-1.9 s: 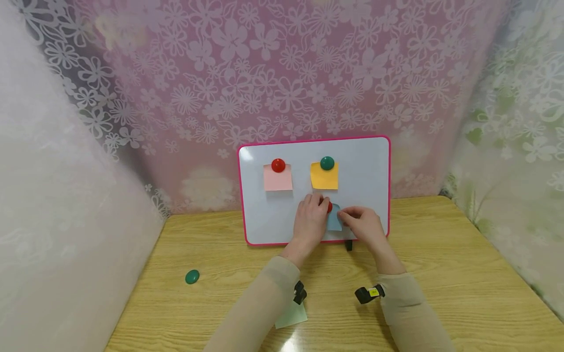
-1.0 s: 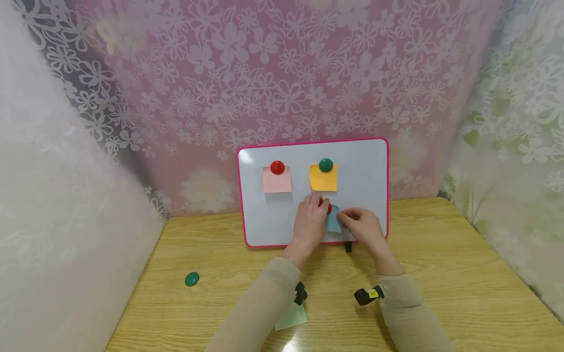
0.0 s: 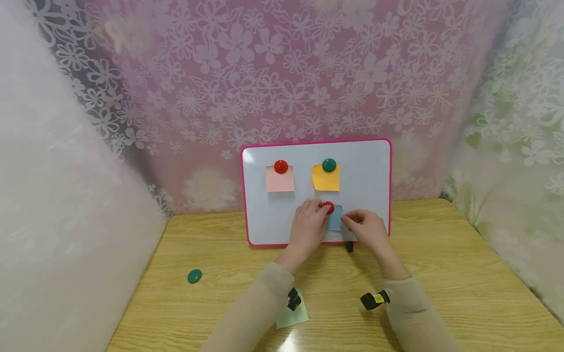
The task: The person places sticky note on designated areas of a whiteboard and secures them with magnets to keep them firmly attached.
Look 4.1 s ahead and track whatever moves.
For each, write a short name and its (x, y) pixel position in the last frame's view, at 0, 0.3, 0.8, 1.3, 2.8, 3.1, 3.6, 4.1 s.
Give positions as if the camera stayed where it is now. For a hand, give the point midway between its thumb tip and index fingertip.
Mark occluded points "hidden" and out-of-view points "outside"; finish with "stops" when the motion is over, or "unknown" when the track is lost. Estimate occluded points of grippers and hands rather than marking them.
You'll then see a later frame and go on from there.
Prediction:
left hand: (335, 213) (331, 217) (315, 232) (302, 252) (237, 270) (225, 270) (211, 274) (206, 275)
right hand: (348, 217) (345, 223) (332, 242) (323, 257) (303, 287) (302, 288) stops

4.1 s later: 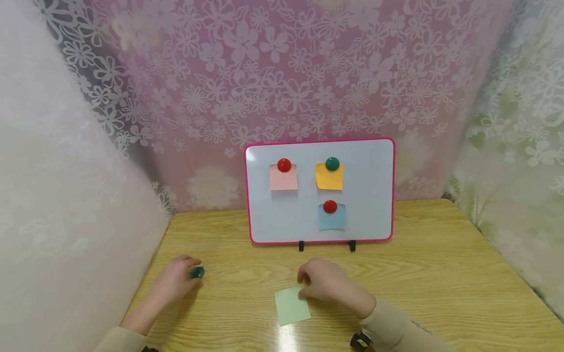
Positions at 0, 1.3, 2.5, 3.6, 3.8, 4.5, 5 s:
light green sticky note: (293, 305) (292, 304) (292, 304) (292, 304) (292, 303) (293, 299) (292, 290)
round green magnet: (196, 273) (197, 272) (197, 273) (198, 273) (198, 273) (202, 268) (205, 264)
right hand: (306, 290) (307, 292) (307, 292) (308, 292) (308, 291) (308, 287) (309, 277)

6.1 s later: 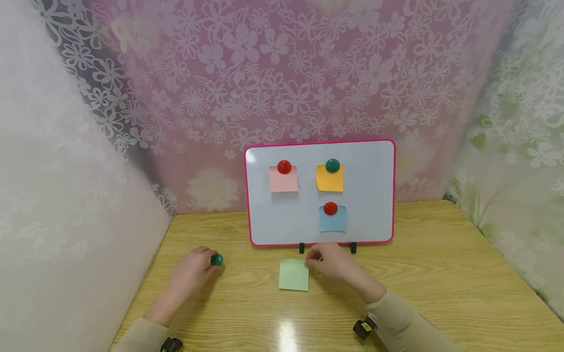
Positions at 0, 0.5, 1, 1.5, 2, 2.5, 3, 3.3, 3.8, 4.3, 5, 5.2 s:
light green sticky note: (294, 275) (294, 269) (294, 258) (293, 249) (292, 242) (292, 237) (289, 232) (288, 231) (287, 228) (287, 224) stops
round green magnet: (217, 260) (222, 259) (232, 256) (243, 251) (253, 248) (261, 247) (269, 239) (274, 233) (282, 222) (285, 217) stops
left hand: (225, 262) (230, 261) (240, 257) (251, 254) (261, 250) (270, 249) (277, 242) (282, 235) (289, 223) (292, 217) (293, 211) (294, 211)
right hand: (312, 263) (312, 258) (312, 250) (311, 241) (309, 235) (308, 230) (305, 225) (304, 222) (304, 219) (304, 215) stops

